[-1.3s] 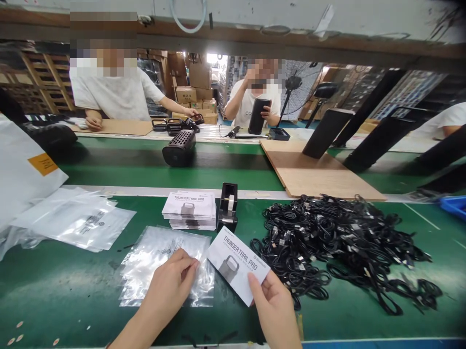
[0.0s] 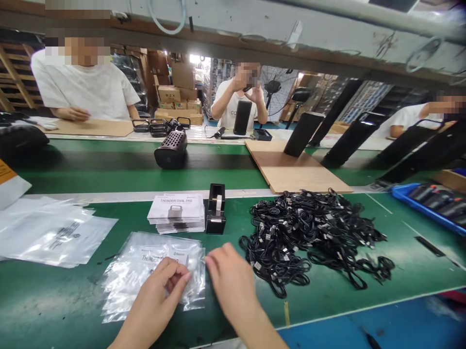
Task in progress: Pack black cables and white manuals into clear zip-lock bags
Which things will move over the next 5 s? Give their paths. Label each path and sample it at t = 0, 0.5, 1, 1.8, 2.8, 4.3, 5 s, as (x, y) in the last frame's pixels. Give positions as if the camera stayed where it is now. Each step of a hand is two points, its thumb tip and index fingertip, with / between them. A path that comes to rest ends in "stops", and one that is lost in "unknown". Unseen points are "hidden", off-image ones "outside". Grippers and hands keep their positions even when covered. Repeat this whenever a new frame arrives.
white manual: (165, 266) (165, 264) (167, 263) (145, 342) (158, 282) (173, 272) (167, 274)
clear zip-lock bag: (160, 269) (159, 268) (159, 268) hidden (136, 282) (161, 268) (155, 272)
coiled black cable: hidden (204, 267) (188, 272) hidden (165, 281) (176, 278) (171, 287)
left hand: (190, 274)/(189, 284) (190, 269)/(189, 279) (184, 267)/(184, 274) (132, 278)/(166, 233) (145, 241)/(155, 259) (172, 243)/(174, 256) (166, 257)/(169, 265)
right hand: (214, 259)/(213, 263) (210, 270)/(207, 272) (198, 277)/(187, 273) (140, 310)/(149, 302) (201, 242)/(197, 258) (212, 223)/(213, 235) (181, 265)/(196, 286)

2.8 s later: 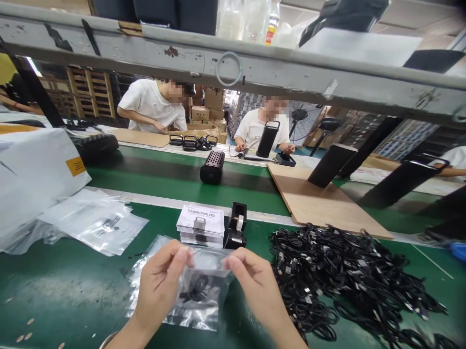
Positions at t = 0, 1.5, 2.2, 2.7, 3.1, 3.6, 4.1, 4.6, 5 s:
coiled black cable: (197, 288) (198, 289) (193, 297) hidden hidden hidden hidden hidden hidden
white manual: (201, 219) (201, 219) (201, 219) (198, 217) (198, 218) (218, 286) (246, 290) (236, 295) (233, 306)
clear zip-lock bag: (171, 281) (171, 281) (171, 281) (171, 281) (171, 281) (171, 281) (181, 274) stops
left hand: (186, 246)/(190, 265) (198, 254)/(197, 266) (194, 266)/(194, 275) unknown
right hand: (229, 259)/(223, 274) (234, 242)/(234, 254) (202, 277)/(215, 303) (197, 237)/(198, 221) (201, 226)/(202, 229) (236, 283)/(230, 276) (260, 293)/(254, 286) (247, 302)/(243, 299) (241, 314)/(237, 313)

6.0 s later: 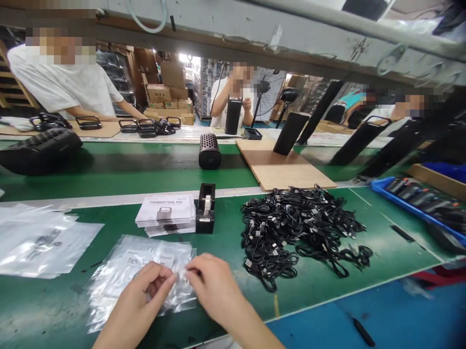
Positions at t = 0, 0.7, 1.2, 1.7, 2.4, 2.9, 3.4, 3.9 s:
white manual: (149, 269) (151, 269) (150, 265) (143, 268) (148, 272) (117, 295) (150, 286) (159, 275)
clear zip-lock bag: (144, 274) (148, 274) (146, 273) (132, 277) (132, 279) (58, 315) (125, 290) (141, 276)
coiled black cable: hidden hidden (252, 223) (217, 246) (177, 275) (169, 284) (156, 296) (164, 292)
left hand: (176, 277)/(174, 284) (180, 277)/(177, 287) (182, 276)/(180, 287) (178, 277)/(179, 287) (176, 276)/(178, 282) (115, 254)/(127, 223) (151, 259)/(167, 258) (134, 255)/(151, 243)
right hand: (195, 272)/(189, 273) (255, 235)/(246, 230) (247, 223)/(247, 222) (230, 248)/(221, 246) (185, 274)/(180, 279) (123, 256)/(129, 263) (182, 299)/(184, 230) (198, 251)/(177, 257)

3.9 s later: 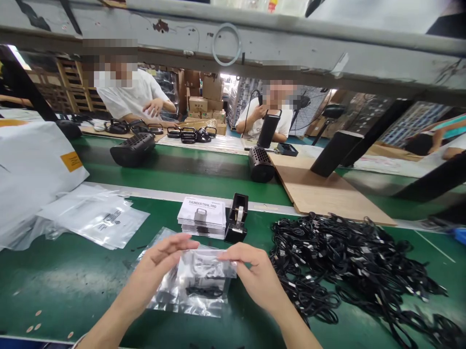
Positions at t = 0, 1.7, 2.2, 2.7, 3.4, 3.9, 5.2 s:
white manual: (202, 211) (202, 211) (196, 210) (186, 223) (250, 288) (241, 283) (226, 309)
clear zip-lock bag: (171, 286) (171, 286) (171, 286) (171, 286) (179, 268) stops
right hand: (234, 259)/(217, 260) (239, 277)/(253, 299) (200, 229)/(198, 213) (201, 233)/(191, 237) (269, 292)/(272, 306) (258, 288)/(257, 299) (246, 309)/(244, 320)

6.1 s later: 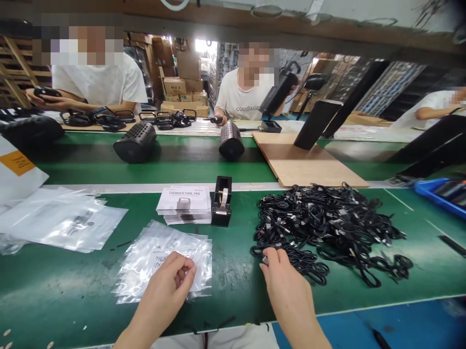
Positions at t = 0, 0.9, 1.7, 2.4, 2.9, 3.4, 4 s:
white manual: (172, 266) (171, 257) (182, 295) (175, 258) (181, 250) (182, 253) (176, 252)
clear zip-lock bag: (166, 260) (164, 259) (183, 286) (179, 251) (185, 247) (185, 250) (179, 250)
coiled black cable: (261, 255) (183, 258) (182, 329) (170, 267) (182, 261) (184, 265) (180, 268)
left hand: (196, 267)/(194, 278) (179, 252)/(177, 258) (160, 258)/(166, 255) (162, 232)/(168, 240) (155, 232)/(164, 230) (172, 236)/(172, 243) (167, 236)/(169, 239)
right hand: (267, 264)/(264, 259) (190, 255)/(184, 255) (191, 284)/(184, 290) (202, 237)/(201, 233) (206, 232)/(188, 236) (223, 206)/(224, 211) (221, 228)/(223, 237)

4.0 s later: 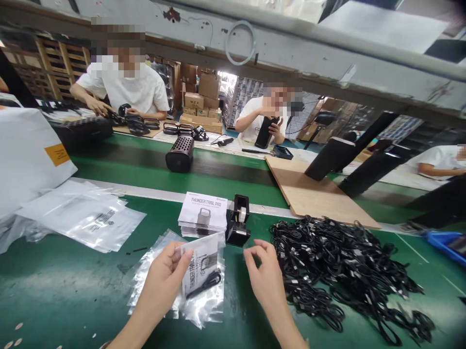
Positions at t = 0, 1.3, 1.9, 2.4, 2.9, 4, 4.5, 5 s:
white manual: (203, 211) (230, 278) (239, 296) (242, 291) (245, 289) (252, 286) (244, 303) (241, 310)
white manual: hidden hidden (201, 260) (205, 273) (209, 213) (210, 209) stops
clear zip-lock bag: (175, 286) (175, 286) (175, 286) (175, 286) (175, 286) (194, 270) (197, 273) (193, 274)
left hand: (196, 247)/(194, 251) (159, 318)/(158, 316) (191, 254)/(189, 242) (193, 256)/(189, 261) (201, 199)/(199, 192) (213, 280)/(208, 279) (212, 277)/(206, 299) (211, 283)/(209, 294)
right hand: (244, 248)/(243, 257) (240, 272)/(245, 287) (251, 290)/(259, 305) (253, 287)/(256, 300) (256, 285)/(254, 296) (265, 288)/(258, 284) (258, 301)/(252, 305) (255, 309)/(249, 315)

